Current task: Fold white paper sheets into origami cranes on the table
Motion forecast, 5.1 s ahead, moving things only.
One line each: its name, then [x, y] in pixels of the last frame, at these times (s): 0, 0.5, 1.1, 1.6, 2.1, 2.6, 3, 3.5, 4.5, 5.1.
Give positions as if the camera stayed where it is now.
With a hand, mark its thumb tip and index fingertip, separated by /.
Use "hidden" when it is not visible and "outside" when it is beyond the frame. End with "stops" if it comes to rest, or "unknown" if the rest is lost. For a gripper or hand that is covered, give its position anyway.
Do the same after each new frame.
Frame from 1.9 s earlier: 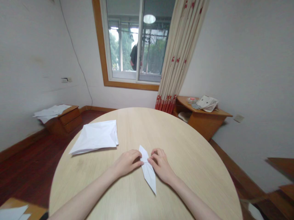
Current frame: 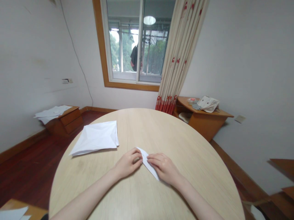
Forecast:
white origami crane: [147, 163] [151, 172] [148, 168] [147, 161] [146, 159] [145, 159] [145, 161] [145, 161] [146, 154] [146, 152]
left hand: [142, 160]/[145, 161] [142, 162]/[144, 161] [143, 174]/[145, 167] [145, 167]/[148, 166] [144, 163]/[146, 156] [144, 166]/[145, 150] [144, 166]/[146, 158] [146, 168]/[147, 156] [145, 163]/[146, 150] [144, 156]/[143, 155]
right hand: [152, 163]/[146, 163] [152, 164]/[145, 166] [152, 168]/[145, 169] [150, 166]/[145, 166] [150, 164]/[148, 162] [150, 164]/[146, 151] [149, 164]/[144, 154] [149, 164]/[144, 154] [149, 158]/[151, 163] [150, 158]/[149, 161]

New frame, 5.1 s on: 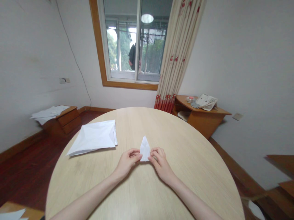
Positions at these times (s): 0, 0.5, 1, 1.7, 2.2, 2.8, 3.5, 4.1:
white origami crane: [145, 150] [143, 149] [143, 149] [142, 151] [142, 149] [143, 152] [142, 154] [143, 156]
left hand: [143, 155]/[142, 153] [141, 154]/[141, 155] [142, 154]/[142, 156] [141, 155]/[142, 156] [141, 152]/[143, 154] [141, 154]/[139, 146] [140, 153]/[139, 146] [142, 154]/[143, 151]
right hand: [149, 156]/[149, 159] [145, 153]/[142, 149] [146, 153]/[144, 151] [141, 159]/[140, 151] [145, 156]/[142, 148] [146, 155]/[145, 154] [145, 155]/[144, 151] [144, 159]/[143, 151]

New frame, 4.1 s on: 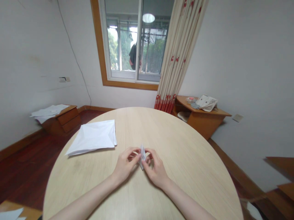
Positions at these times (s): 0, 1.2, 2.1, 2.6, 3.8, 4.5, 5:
white origami crane: [142, 157] [142, 163] [142, 164] [143, 160] [144, 151] stops
left hand: [141, 155]/[142, 152] [141, 155]/[141, 159] [136, 160]/[133, 161] [139, 153]/[134, 156] [127, 149]/[129, 153] [131, 151]/[131, 159] [134, 152]/[133, 161]
right hand: [143, 160]/[143, 152] [147, 161]/[142, 159] [146, 160]/[147, 162] [149, 154]/[150, 160] [159, 146]/[160, 151] [159, 147]/[156, 143] [150, 154]/[151, 150]

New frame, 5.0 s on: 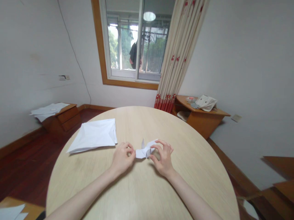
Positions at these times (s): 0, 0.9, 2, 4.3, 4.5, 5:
left hand: [134, 150]/[134, 159] [140, 153]/[139, 153] [138, 153]/[140, 151] [132, 149]/[132, 143] [131, 149]/[131, 142] [135, 149]/[135, 141]
right hand: [150, 153]/[151, 149] [152, 151]/[150, 151] [152, 152]/[151, 152] [155, 152]/[152, 148] [155, 156]/[154, 149] [149, 162]/[148, 150]

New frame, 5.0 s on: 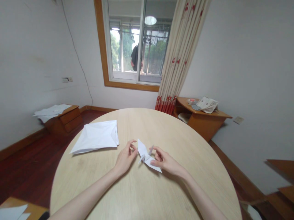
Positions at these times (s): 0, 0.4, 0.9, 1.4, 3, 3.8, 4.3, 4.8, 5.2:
white origami crane: [147, 158] [149, 159] [152, 151] [177, 146] [194, 145] stops
left hand: [137, 150]/[137, 143] [141, 153]/[141, 151] [144, 150]/[146, 149] [171, 144]/[173, 142] [181, 144]/[184, 134] [120, 123]/[120, 115] [87, 137]/[86, 129] [89, 146]/[85, 140] [81, 146]/[86, 139]
right hand: [150, 164]/[149, 152] [153, 151]/[152, 154] [160, 150]/[160, 153] [183, 143]/[181, 148] [201, 139]/[200, 138] [142, 124]/[139, 122] [118, 137]/[116, 133] [113, 144]/[113, 135] [114, 141]/[111, 136]

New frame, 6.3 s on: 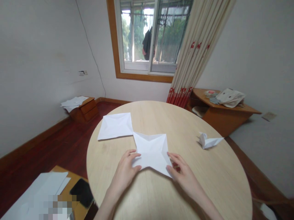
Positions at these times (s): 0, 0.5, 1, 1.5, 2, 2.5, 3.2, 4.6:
creased white paper sheet: [151, 153] [153, 159] [152, 160] [152, 161] [152, 162] [153, 161] [154, 154] [152, 150]
left hand: [138, 166]/[142, 156] [135, 158]/[136, 153] [135, 150]/[133, 139] [141, 173]/[140, 158] [137, 192]/[141, 159] [135, 179]/[143, 161] [138, 163]/[142, 153] [150, 152]/[150, 142]
right hand: [169, 165]/[164, 154] [175, 168]/[172, 161] [169, 156]/[170, 146] [169, 172]/[163, 163] [169, 206]/[164, 164] [176, 199]/[164, 164] [179, 177]/[167, 161] [158, 153]/[155, 141]

